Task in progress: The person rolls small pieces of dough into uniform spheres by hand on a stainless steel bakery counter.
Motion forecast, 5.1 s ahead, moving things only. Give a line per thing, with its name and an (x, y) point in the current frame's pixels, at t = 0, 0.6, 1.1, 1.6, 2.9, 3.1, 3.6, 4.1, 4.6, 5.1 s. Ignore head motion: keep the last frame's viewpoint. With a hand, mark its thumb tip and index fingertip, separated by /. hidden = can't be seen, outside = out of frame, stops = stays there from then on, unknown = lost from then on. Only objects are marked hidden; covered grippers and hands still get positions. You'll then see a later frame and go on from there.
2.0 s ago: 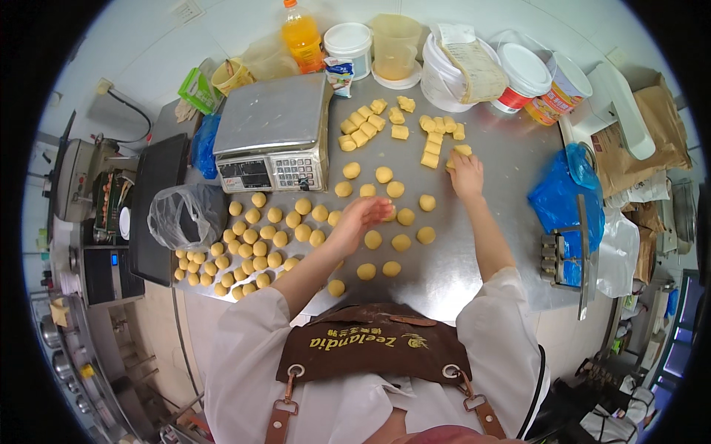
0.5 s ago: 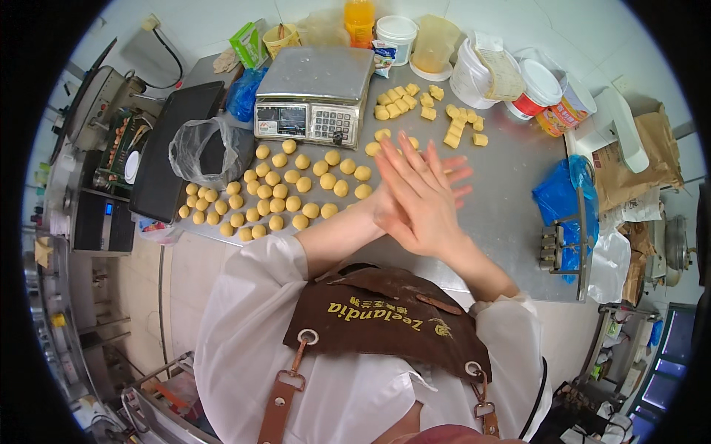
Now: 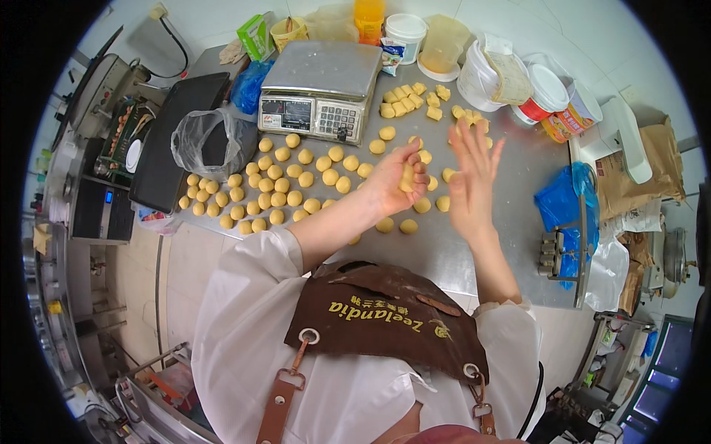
yellow dough piece: (408, 178) (428, 205) (440, 222) (440, 230) stops
yellow dough piece: (458, 142) (458, 142) (458, 142) (458, 144) hidden hidden hidden (386, 166) (388, 162) (447, 160)
left hand: (401, 140)/(408, 157) (423, 147)/(456, 161) (454, 201)/(451, 215) (425, 194)/(430, 198) (413, 151)/(451, 155) (413, 159)/(454, 163) (408, 147)/(453, 153) (390, 137)/(390, 148) (388, 142)/(400, 154) (435, 138)/(432, 133)
right hand: (439, 172)/(454, 128) (404, 197)/(407, 152) (496, 201)/(489, 186) (449, 143)/(468, 154) (401, 180)/(401, 155) (388, 187)/(385, 160) (379, 203)/(380, 151) (431, 171)/(449, 127) (475, 200)/(473, 187) (482, 186)/(477, 183)

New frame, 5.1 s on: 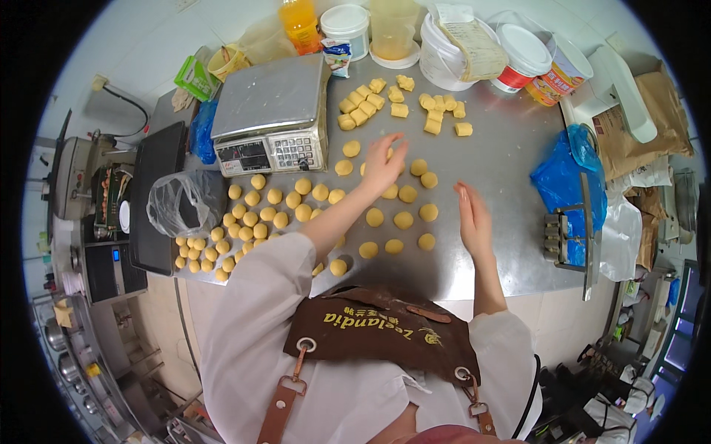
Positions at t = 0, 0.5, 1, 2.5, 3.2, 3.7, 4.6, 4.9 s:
yellow dough piece: (433, 127) (437, 129) (376, 204) (372, 214) hidden hidden (381, 235) (381, 235)
left hand: (402, 145)/(399, 137) (368, 185)/(380, 186) (373, 165)/(382, 183) (362, 183)/(412, 179) (355, 175)/(405, 166) (359, 175)/(384, 173) (340, 199)/(356, 198) (341, 201)/(356, 204)
right hand: (462, 194)/(457, 187) (423, 131)/(443, 134) (387, 221)/(394, 179) (343, 234)/(341, 178) (349, 235)/(333, 205) (344, 246)/(344, 181) (458, 170)/(461, 162) (457, 130)/(479, 124)

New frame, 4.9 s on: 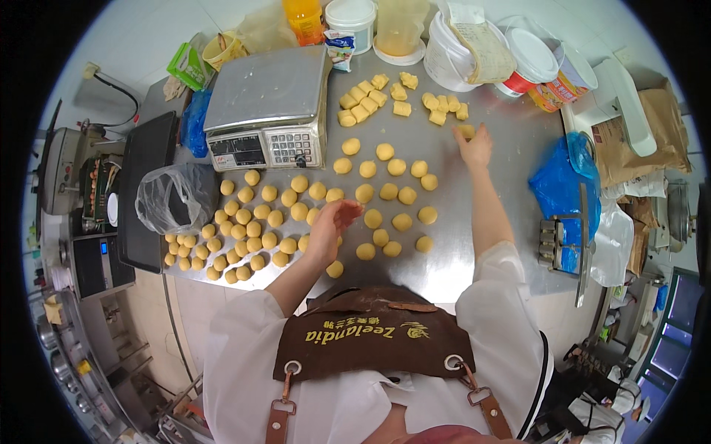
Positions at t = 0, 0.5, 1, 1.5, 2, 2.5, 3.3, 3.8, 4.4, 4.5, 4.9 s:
yellow dough piece: (467, 131) (390, 178) (357, 227) (354, 221) (351, 216) (349, 210) (347, 259) stops
yellow dough piece: (402, 109) (402, 109) (402, 109) (402, 109) (402, 109) (402, 109) (402, 109) (404, 109) (354, 209) (353, 219) hidden
left hand: (339, 201)/(354, 204) (364, 175)/(388, 181) (353, 176)/(361, 201) (373, 198)/(413, 195) (365, 196)/(408, 184) (337, 179)/(348, 193) (319, 196)/(331, 193) (337, 202)/(350, 204) (354, 173)/(368, 184) (349, 181)/(356, 198) (346, 195)/(391, 182)
right hand: (457, 131)/(480, 125) (390, 189)/(398, 157) (389, 225)/(391, 181) (342, 233)/(332, 206) (334, 251)/(322, 208) (365, 246)/(377, 180) (428, 179)/(428, 161) (394, 111)/(414, 108) (359, 229)/(365, 185) (371, 225)/(381, 181) (333, 238)/(325, 210)

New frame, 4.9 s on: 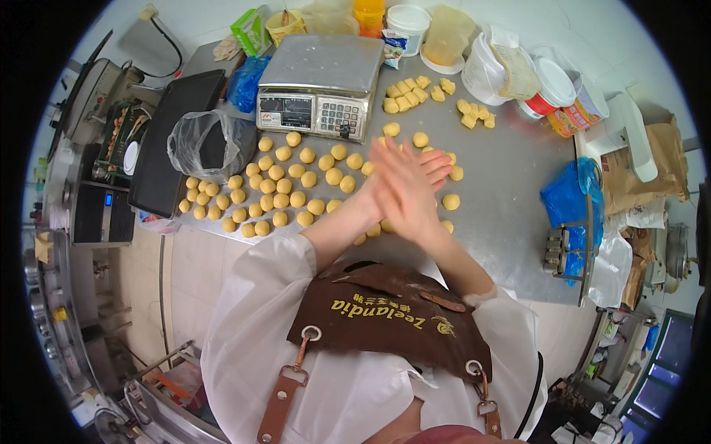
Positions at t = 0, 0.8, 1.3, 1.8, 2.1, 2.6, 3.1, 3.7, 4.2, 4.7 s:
yellow dough piece: hidden hidden (391, 179) (391, 209) stops
yellow dough piece: (390, 105) (390, 105) (390, 105) (390, 105) (390, 105) (394, 104) (389, 178) hidden hidden hidden
left hand: (397, 153)/(435, 152) (388, 147)/(443, 150) (391, 142)/(392, 164) (369, 158)/(383, 166) (365, 162)/(378, 167) (362, 168)/(375, 173) (384, 141)/(389, 160) (394, 166)/(419, 146) (418, 145)/(458, 150) (401, 139)/(434, 146)
right hand: (381, 186)/(379, 158) (378, 216)/(376, 158) (434, 184)/(453, 134) (452, 175)/(454, 154) (422, 140)/(427, 129) (393, 114)/(391, 100) (396, 186)/(396, 157) (390, 188)/(384, 157) (384, 198)/(375, 159) (389, 219)/(395, 144)

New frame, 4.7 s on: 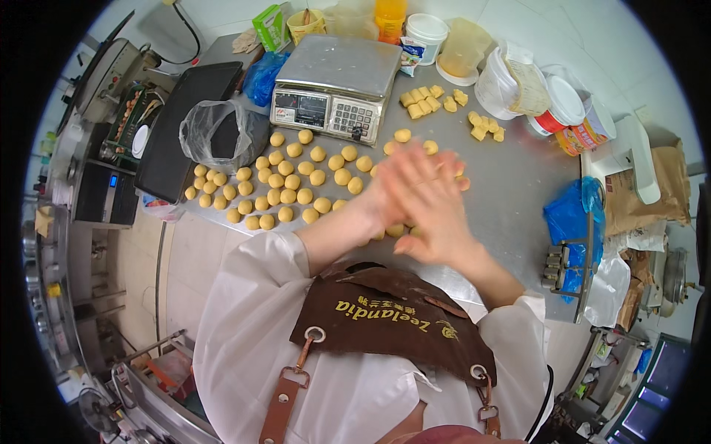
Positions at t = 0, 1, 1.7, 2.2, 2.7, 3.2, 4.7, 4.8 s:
yellow dough piece: hidden (410, 195) (458, 156) stops
yellow dough piece: (479, 133) (479, 133) (479, 133) (465, 141) (406, 185) hidden (376, 190) (366, 196)
left hand: (412, 143)/(443, 153) (404, 162)/(421, 172) (427, 137)/(431, 146) (405, 163)/(419, 171) (412, 161)/(409, 175) (420, 167)/(454, 178) (376, 160)/(371, 181) (364, 163)/(363, 181)
right hand: (396, 218)/(406, 147) (428, 197)/(431, 165) (477, 144)/(486, 149) (457, 147)/(468, 142) (418, 201)/(437, 160) (405, 209)/(401, 178) (451, 188)/(450, 158) (454, 190)/(452, 163)

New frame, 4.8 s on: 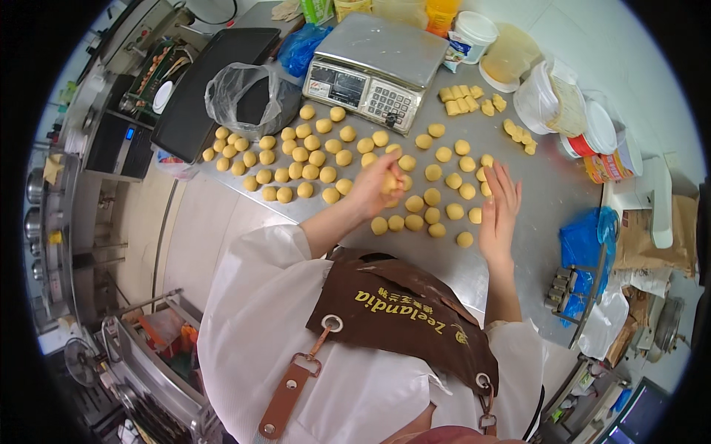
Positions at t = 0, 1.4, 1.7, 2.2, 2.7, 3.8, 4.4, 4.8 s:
yellow dough piece: (389, 184) (354, 170) stops
yellow dough piece: (530, 148) (475, 154) hidden hidden hidden (418, 165) (430, 139) (423, 156)
left hand: (394, 152)/(391, 170) (420, 156)/(438, 169) (431, 146)/(440, 162) (443, 143)/(471, 160) (448, 148)/(484, 169) (423, 135)/(423, 150) (433, 116)/(439, 133) (407, 122)/(413, 124)
right hand: (484, 196)/(485, 168) (471, 159)/(481, 147) (411, 215)/(432, 171) (434, 164)/(439, 137) (432, 180)/(435, 148) (470, 183)/(491, 141) (501, 206)/(497, 193) (490, 186)/(489, 178)

